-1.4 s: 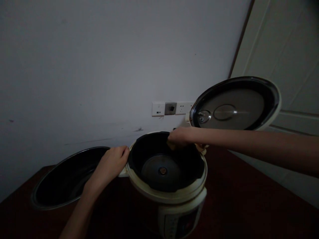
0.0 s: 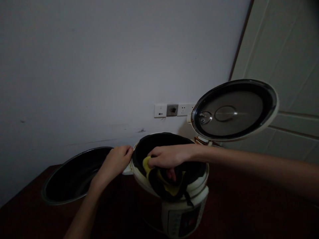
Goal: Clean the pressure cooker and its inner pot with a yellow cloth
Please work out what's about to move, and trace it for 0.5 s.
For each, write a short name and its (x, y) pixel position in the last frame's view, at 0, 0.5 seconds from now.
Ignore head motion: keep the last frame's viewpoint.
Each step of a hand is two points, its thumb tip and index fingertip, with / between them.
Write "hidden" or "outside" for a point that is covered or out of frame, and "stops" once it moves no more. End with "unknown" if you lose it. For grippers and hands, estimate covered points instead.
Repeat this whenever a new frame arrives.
yellow cloth with black trim: (163, 178) (142, 142)
right hand: (149, 166)/(151, 172) (142, 134)/(143, 138)

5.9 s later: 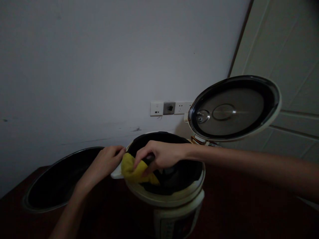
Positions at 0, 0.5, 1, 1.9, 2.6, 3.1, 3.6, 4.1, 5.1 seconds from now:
yellow cloth with black trim: (138, 171) (184, 154) (146, 136) (148, 177) (137, 167) (179, 165) (230, 151) (233, 152) (187, 156)
left hand: (127, 152)/(127, 159) (127, 149)/(125, 159) (127, 149)/(125, 160) (123, 156)/(128, 150) (119, 178)/(128, 152) (119, 178)/(128, 151) (111, 181)/(119, 150) (113, 177)/(122, 151) (162, 164)/(166, 136)
right hand: (145, 177)/(135, 175) (193, 148)/(186, 158) (153, 147)/(154, 146) (144, 179)/(141, 182) (132, 167)/(127, 165) (186, 157)/(178, 155) (240, 135)/(231, 134) (233, 152)/(237, 133) (198, 159)/(186, 148)

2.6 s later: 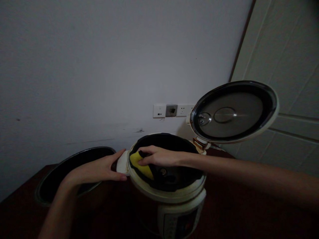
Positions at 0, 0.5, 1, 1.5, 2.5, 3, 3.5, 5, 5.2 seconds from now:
yellow cloth with black trim: (142, 165) (183, 164) (230, 151) (233, 152) (191, 155) (151, 106) (174, 134) (138, 144) (136, 149)
left hand: (125, 175)/(133, 152) (125, 175)/(132, 150) (118, 178)/(125, 150) (119, 174)/(127, 150) (167, 161)/(170, 136) (147, 96)/(144, 97) (171, 139)/(175, 136) (131, 152)/(140, 147) (128, 158)/(140, 151)
right hand: (137, 165)/(133, 163) (189, 156)/(181, 154) (240, 136)/(231, 135) (234, 152)/(237, 135) (201, 157)/(190, 147) (203, 175)/(192, 164) (200, 188)/(196, 185) (209, 192)/(194, 183) (211, 196)/(194, 186)

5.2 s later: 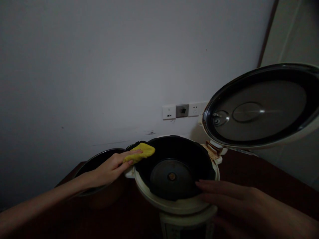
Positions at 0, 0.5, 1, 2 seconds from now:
yellow cloth with black trim: (140, 153) (149, 177) (181, 185) (191, 186)
left hand: (133, 161)/(145, 155) (135, 197)/(157, 179) (199, 231)/(209, 199) (149, 158)/(152, 150)
right hand: (218, 213)/(194, 198) (221, 207)/(199, 184) (214, 199)/(189, 175) (209, 217)/(186, 199)

